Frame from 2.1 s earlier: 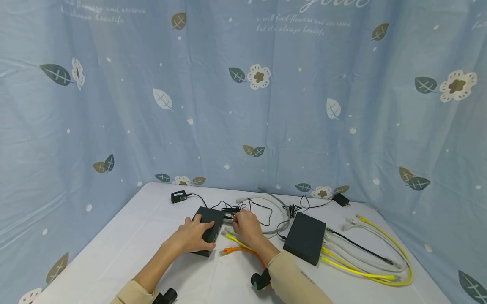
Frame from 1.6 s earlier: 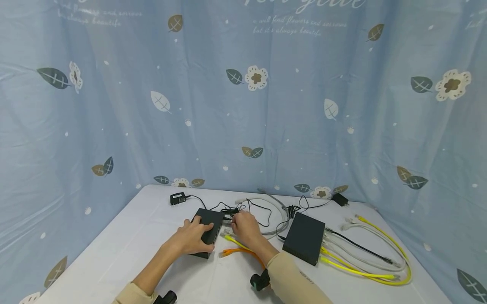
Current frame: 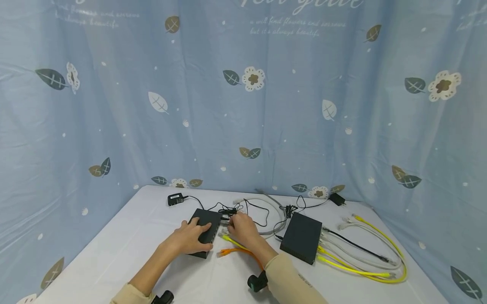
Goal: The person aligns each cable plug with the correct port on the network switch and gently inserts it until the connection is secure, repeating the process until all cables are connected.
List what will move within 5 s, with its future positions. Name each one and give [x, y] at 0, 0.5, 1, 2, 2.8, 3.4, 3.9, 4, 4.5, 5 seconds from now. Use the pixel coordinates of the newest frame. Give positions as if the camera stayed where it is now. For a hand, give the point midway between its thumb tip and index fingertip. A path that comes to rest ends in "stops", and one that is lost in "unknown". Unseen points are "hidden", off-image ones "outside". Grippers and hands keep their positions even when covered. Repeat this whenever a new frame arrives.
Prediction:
right hand: [227, 229] [226, 228] [227, 234] [232, 238] [233, 237] stops

